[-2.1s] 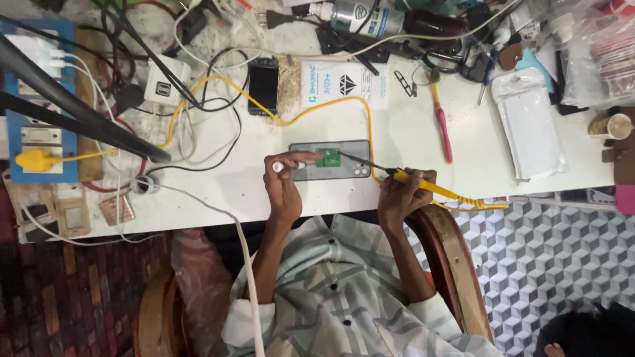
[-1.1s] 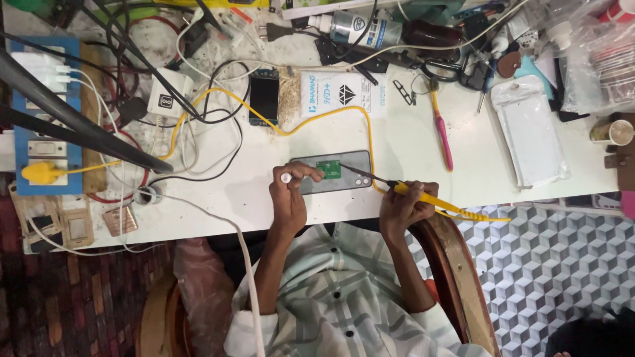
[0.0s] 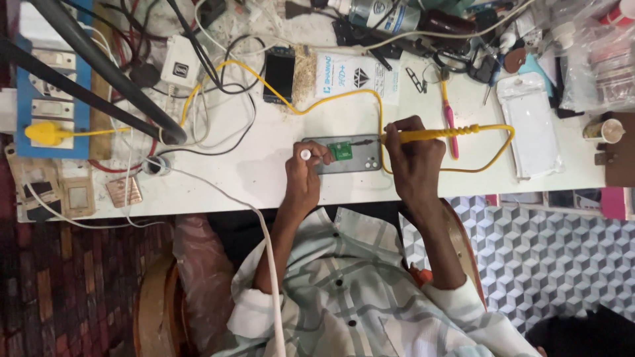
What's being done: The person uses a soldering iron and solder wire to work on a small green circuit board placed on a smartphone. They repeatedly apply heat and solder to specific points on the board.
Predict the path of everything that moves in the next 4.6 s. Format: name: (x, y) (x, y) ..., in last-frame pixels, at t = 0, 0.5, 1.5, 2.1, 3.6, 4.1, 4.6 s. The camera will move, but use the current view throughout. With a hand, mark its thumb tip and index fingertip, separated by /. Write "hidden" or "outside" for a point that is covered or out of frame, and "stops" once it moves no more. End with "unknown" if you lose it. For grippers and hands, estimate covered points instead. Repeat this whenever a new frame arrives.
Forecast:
yellow soldering iron: (412, 136) (420, 159) (421, 172) (416, 178) (413, 177) (410, 165) (411, 132)
right hand: (391, 128)/(394, 133) (417, 147)/(412, 156) (430, 166)/(417, 169) (423, 166)/(413, 172) (421, 169)/(411, 175) (403, 151)/(401, 160) (384, 123)/(388, 131)

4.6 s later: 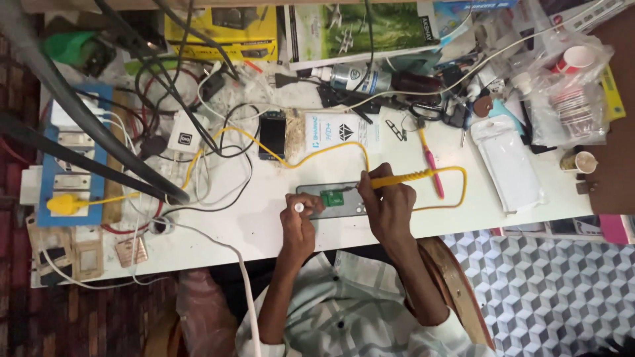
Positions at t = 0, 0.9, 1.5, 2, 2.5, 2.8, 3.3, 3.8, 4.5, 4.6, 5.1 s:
yellow soldering iron: (387, 180) (391, 181) (391, 207) (402, 216) (398, 215) (400, 215) (392, 223) (390, 219) (380, 216) (381, 215) (407, 216)
right hand: (363, 174)/(367, 181) (361, 180)/(363, 182) (374, 196)/(374, 202) (402, 206)/(396, 210) (400, 207)/(391, 210) (402, 208)/(393, 211) (386, 209)/(387, 221) (369, 202)/(375, 207) (363, 204)/(368, 191) (362, 203)/(369, 192) (410, 209)/(400, 209)

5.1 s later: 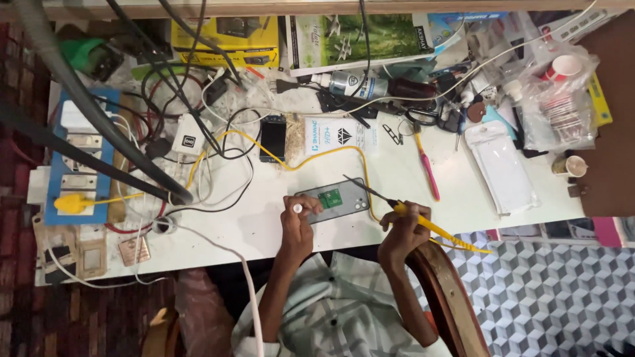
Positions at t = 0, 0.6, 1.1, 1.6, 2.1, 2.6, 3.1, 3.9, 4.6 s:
white solder wire tube: (298, 208) (293, 210) (292, 210) (295, 211) (296, 210) (299, 212) (298, 212) (300, 211) (308, 217)
left hand: (302, 203)/(307, 204) (300, 205)/(305, 206) (300, 209)/(303, 206) (304, 207)/(307, 208) (303, 206)/(306, 207) (304, 208)/(308, 209) (304, 208)/(309, 209) (309, 208)/(312, 208) (317, 215)/(318, 211)
right hand: (415, 208)/(405, 208) (404, 210)/(397, 215) (404, 208)/(393, 212) (403, 208)/(393, 212) (401, 209)/(393, 213) (402, 210)/(393, 214) (401, 208)/(392, 211) (405, 215)/(396, 220) (405, 212)/(397, 218)

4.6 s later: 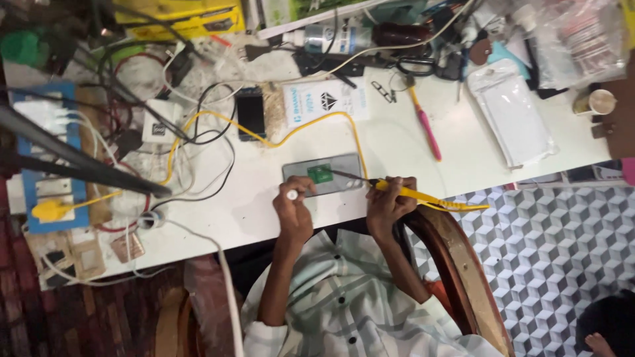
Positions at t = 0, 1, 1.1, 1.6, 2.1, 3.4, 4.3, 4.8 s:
yellow soldering iron: (397, 189) (398, 187) (394, 188) (390, 188) (391, 175) (399, 190) (391, 174) (383, 179)
white solder wire tube: (292, 194) (297, 199) (297, 199) (299, 201) (300, 202) (286, 201) (306, 211) (292, 204)
left hand: (301, 192)/(302, 187) (302, 197)/(309, 185) (301, 197)/(309, 184) (303, 194)/(309, 189) (304, 197)/(309, 191) (293, 198)/(299, 192) (308, 205)/(310, 200) (297, 199)/(302, 195)
right hand: (398, 177)/(391, 185) (400, 177)/(389, 183) (397, 174)/(388, 181) (384, 175)/(382, 182) (379, 163)/(379, 171) (402, 180)/(397, 186) (383, 162)/(382, 170) (371, 163)/(373, 173)

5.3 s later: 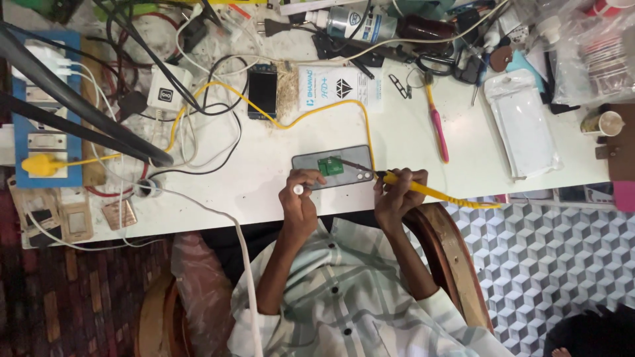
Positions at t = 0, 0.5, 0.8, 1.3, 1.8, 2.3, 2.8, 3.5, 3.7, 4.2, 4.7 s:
yellow soldering iron: (405, 183) (404, 189) (407, 190) (392, 174) (379, 156) (384, 155) (399, 180) (409, 186) stops
white solder wire tube: (299, 189) (297, 188) (296, 187) (304, 195) (307, 193) (308, 193) (308, 198) (305, 196) (307, 198) stops
left hand: (304, 184)/(310, 176) (303, 180)/(309, 176) (304, 182)/(309, 179) (311, 190)/(314, 186) (313, 187)/(323, 182) (312, 188)/(318, 186) stops
right hand: (407, 171)/(402, 177) (405, 178)/(404, 179) (412, 180)/(405, 185) (368, 167)/(365, 157) (348, 158)/(355, 157) (355, 158)/(359, 156) (396, 170)/(396, 176) (415, 178)/(408, 182) stops

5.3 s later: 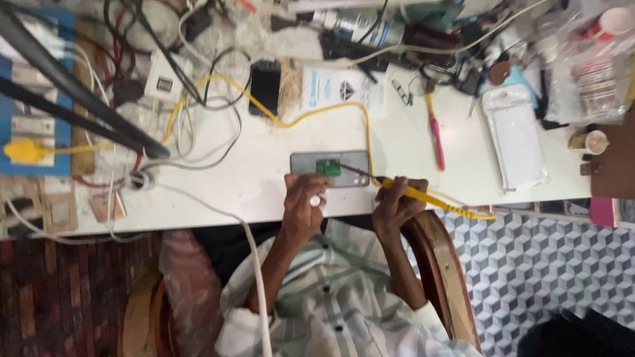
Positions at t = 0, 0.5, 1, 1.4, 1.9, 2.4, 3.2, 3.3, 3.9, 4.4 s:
yellow soldering iron: (401, 188) (392, 175) (387, 184) (383, 173) (392, 160) (389, 167) (388, 171) (391, 173) (402, 172) (411, 189)
white solder wire tube: (316, 200) (311, 202) (314, 198) (309, 195) (311, 190) (314, 188) (308, 184) (311, 187) (276, 167) (282, 169)
left hand: (318, 194)/(321, 190) (318, 197)/(319, 193) (314, 193)/(325, 184) (313, 187)/(327, 180) (314, 188)/(325, 184) (315, 185)/(320, 185) (309, 180)/(321, 178) (311, 184)/(323, 179) (282, 170)/(289, 156) (287, 172)/(297, 162)
right hand: (403, 179)/(400, 184) (365, 172)/(365, 164) (358, 175)/(358, 161) (354, 167)/(355, 157) (362, 151)/(367, 159) (377, 167)/(371, 150) (372, 170)/(366, 156) (372, 169)/(367, 155) (385, 169)/(386, 166) (417, 180)/(407, 184)

